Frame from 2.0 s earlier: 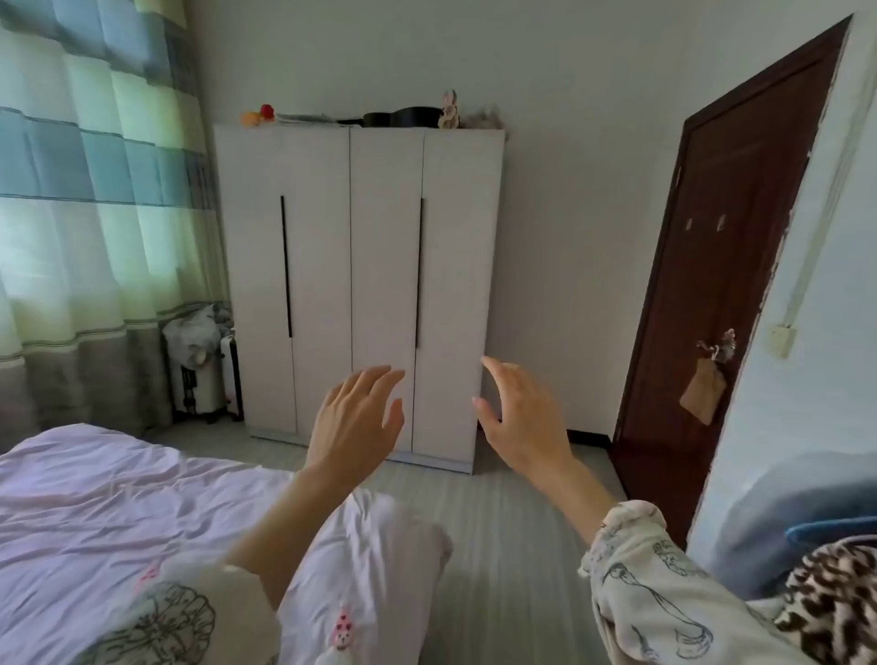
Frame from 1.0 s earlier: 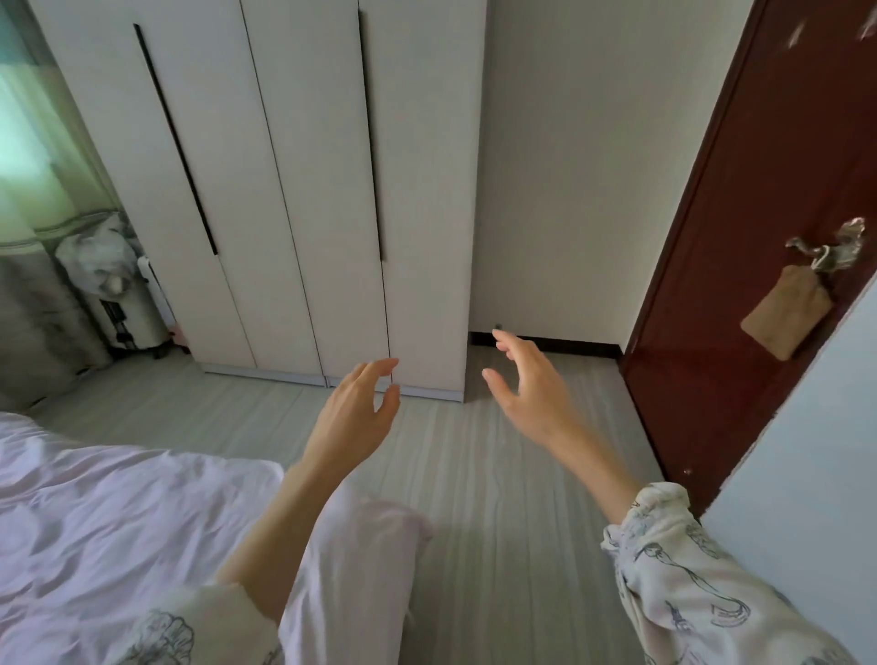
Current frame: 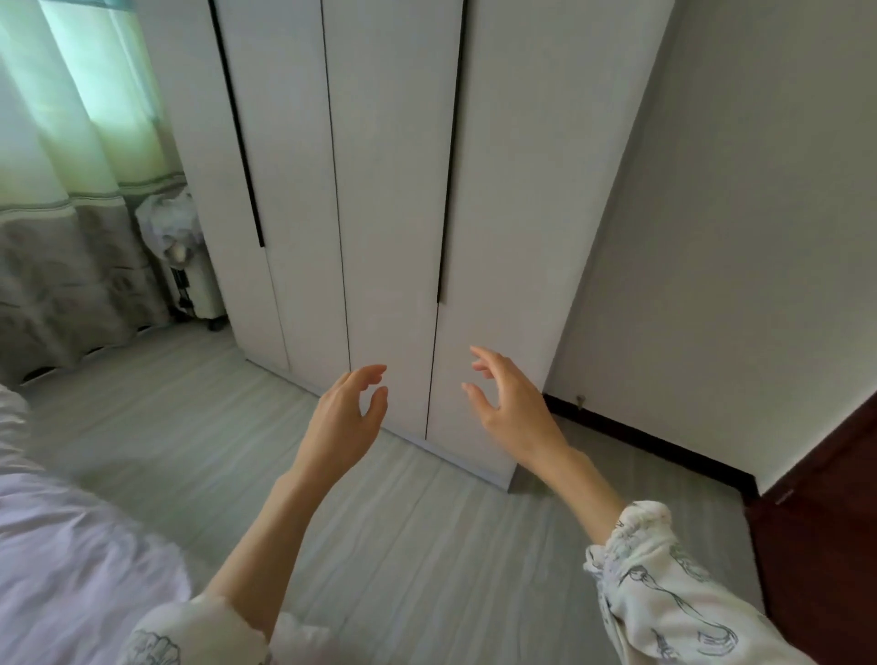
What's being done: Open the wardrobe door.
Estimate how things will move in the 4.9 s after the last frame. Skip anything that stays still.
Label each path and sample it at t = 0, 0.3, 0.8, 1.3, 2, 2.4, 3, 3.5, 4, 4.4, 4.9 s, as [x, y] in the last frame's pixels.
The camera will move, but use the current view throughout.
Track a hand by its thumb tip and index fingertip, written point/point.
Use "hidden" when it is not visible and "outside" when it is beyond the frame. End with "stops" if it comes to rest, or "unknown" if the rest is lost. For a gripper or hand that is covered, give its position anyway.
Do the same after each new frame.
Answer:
wardrobe door with long black handle: [217, 165] [217, 165] [217, 165] [217, 165] [217, 165] [217, 165] [219, 119] [201, 111] [171, 125] [134, 124] [116, 117]
left hand: [382, 387]/[384, 364] [361, 324]/[361, 308] [295, 241]/[291, 232] [206, 222]/[201, 214] [189, 154]/[192, 150] [221, 123]/[220, 109] [231, 124]/[233, 103] [188, 120]/[196, 102] [124, 109]/[133, 98] [57, 106]/[64, 97] [10, 99]/[23, 98]
right hand: [464, 380]/[467, 344] [427, 308]/[428, 284] [341, 223]/[335, 206] [253, 203]/[247, 191] [235, 140]/[235, 129] [248, 118]/[246, 102] [264, 133]/[251, 105] [235, 128]/[237, 109] [148, 123]/[146, 110] [88, 122]/[87, 112] [38, 114]/[47, 108]

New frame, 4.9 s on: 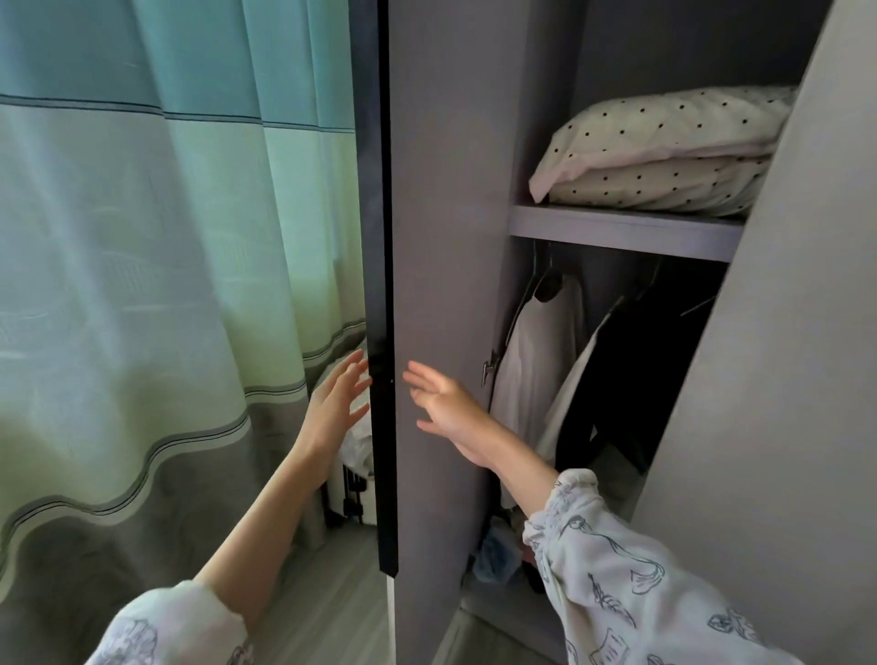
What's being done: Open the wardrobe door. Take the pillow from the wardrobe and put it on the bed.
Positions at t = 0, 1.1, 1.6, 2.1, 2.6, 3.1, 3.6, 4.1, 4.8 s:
wardrobe door with long black handle: [438, 322] [486, 270] stops
plain pale wardrobe door: [788, 384] [788, 384] outside outside outside outside outside stops
left hand: [361, 363]/[369, 346] [767, 273]/[790, 235] [747, 284]/[763, 233] [792, 328]/[818, 263] outside outside outside outside [729, 165]/[752, 148]
right hand: [417, 388]/[410, 359] [795, 306]/[820, 254] [791, 327]/[826, 271] [810, 375]/[841, 319] outside outside outside outside [821, 159]/[823, 140]

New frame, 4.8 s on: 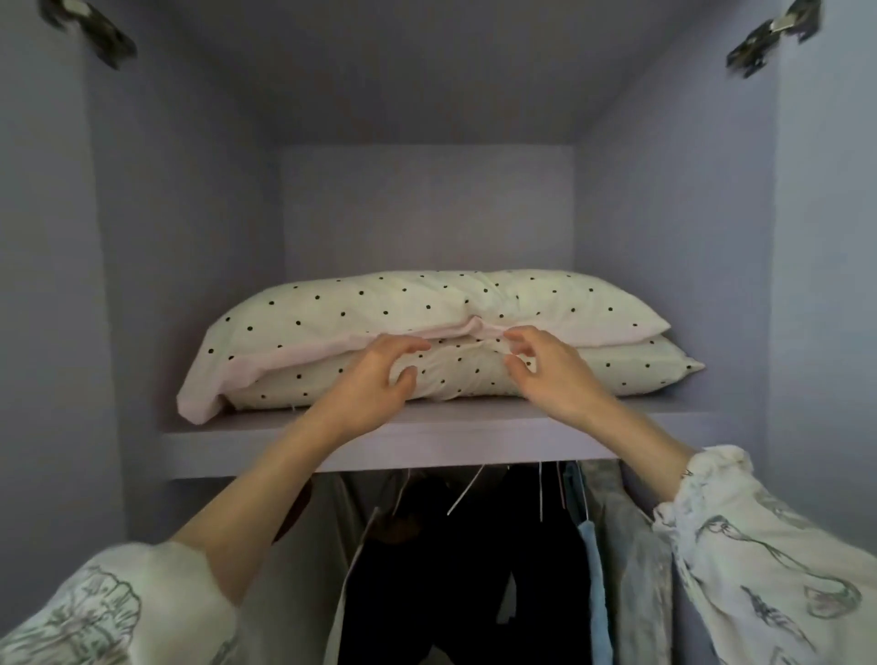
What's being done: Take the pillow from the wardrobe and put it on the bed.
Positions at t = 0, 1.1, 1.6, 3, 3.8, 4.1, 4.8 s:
cream polka-dot pillow: [425, 304] [441, 294] [463, 246] [484, 387] [468, 413] [472, 448] [506, 482]
left hand: [415, 367]/[435, 344] [395, 308]/[419, 274] [418, 259]/[439, 226] [469, 497]/[481, 433] [464, 317]/[450, 269] [424, 394]/[390, 354] [448, 387]/[441, 346]
right hand: [505, 354]/[501, 330] [477, 311]/[470, 273] [524, 255]/[513, 219] [496, 389]/[502, 342] [515, 438]/[519, 382] [511, 437]/[502, 391] [483, 436]/[470, 400]

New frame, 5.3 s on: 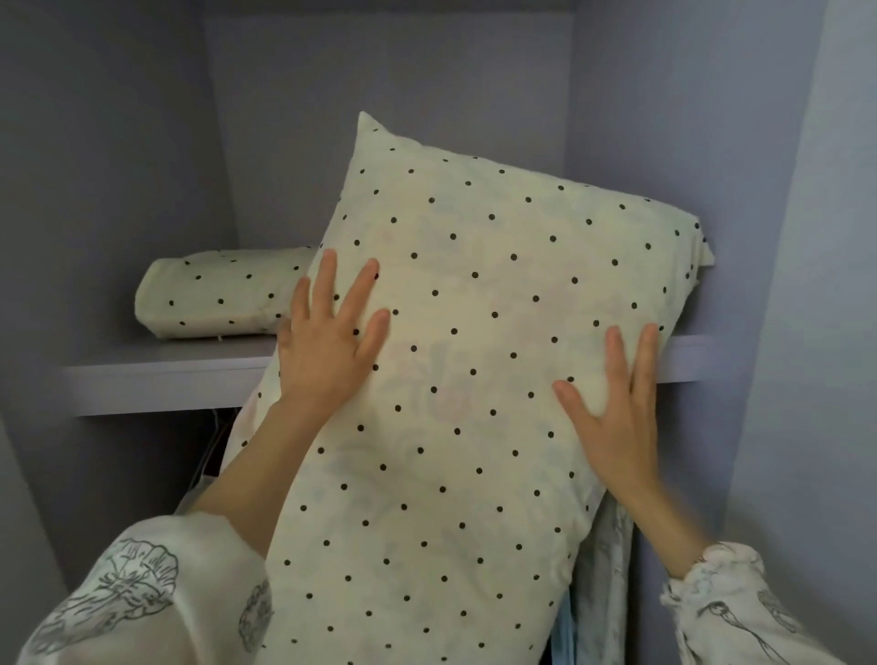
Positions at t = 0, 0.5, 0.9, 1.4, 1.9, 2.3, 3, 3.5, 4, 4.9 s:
cream polka-dot pillow: [459, 418] [452, 434] [471, 576] outside hidden hidden hidden hidden hidden hidden
left hand: [382, 311]/[369, 262] [389, 342]/[345, 269] [389, 452]/[329, 358] outside/[259, 644] unknown
right hand: [556, 380]/[615, 321] [559, 375]/[631, 321] [591, 451]/[662, 374] outside unknown

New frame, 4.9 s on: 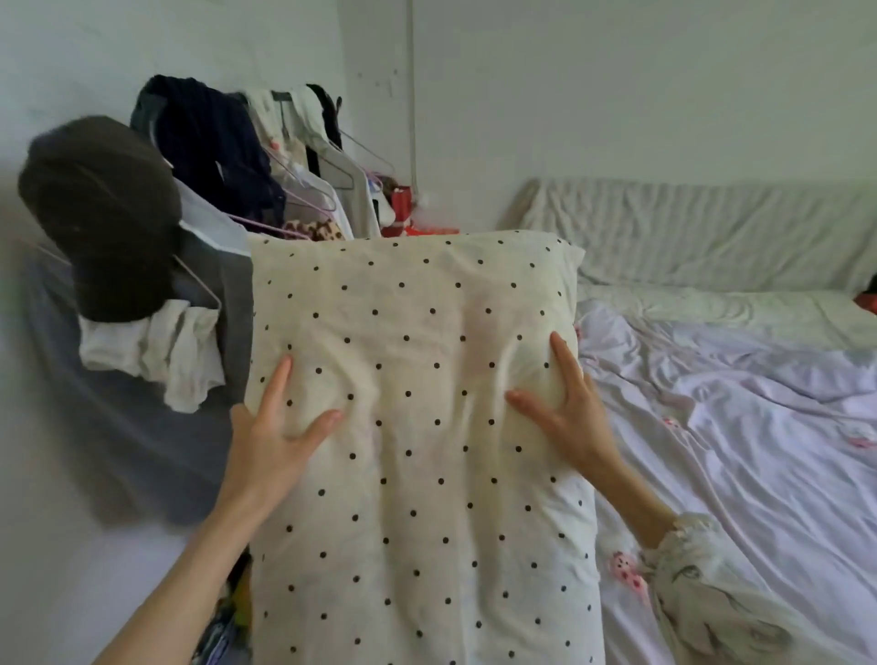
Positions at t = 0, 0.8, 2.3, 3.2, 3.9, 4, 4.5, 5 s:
cream polka-dot pillow: [422, 466] [492, 268] [566, 200] [595, 256] [602, 272] stops
left hand: [341, 405]/[282, 347] [457, 236]/[434, 210] [566, 174]/[564, 164] [615, 242]/[623, 238] [622, 257]/[627, 252] [619, 259]/[624, 254] [584, 265]/[588, 260] [573, 268]/[581, 261]
right hand: [507, 391]/[554, 330] [540, 235]/[575, 210] [600, 188]/[628, 187] [625, 261]/[645, 269] [620, 281]/[636, 290] [619, 283]/[635, 291] [590, 283]/[605, 290] [579, 282]/[593, 285]

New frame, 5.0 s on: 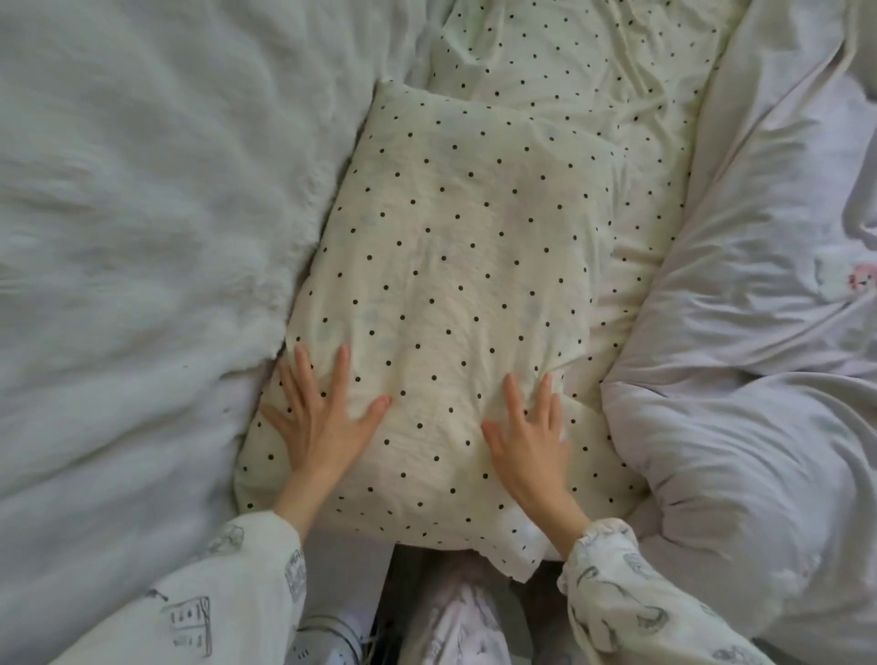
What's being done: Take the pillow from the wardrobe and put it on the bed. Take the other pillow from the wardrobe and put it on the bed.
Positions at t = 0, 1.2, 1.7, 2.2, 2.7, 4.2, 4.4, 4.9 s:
left hand: [387, 394]/[342, 341] outside outside unknown
right hand: [490, 415]/[513, 371] outside unknown

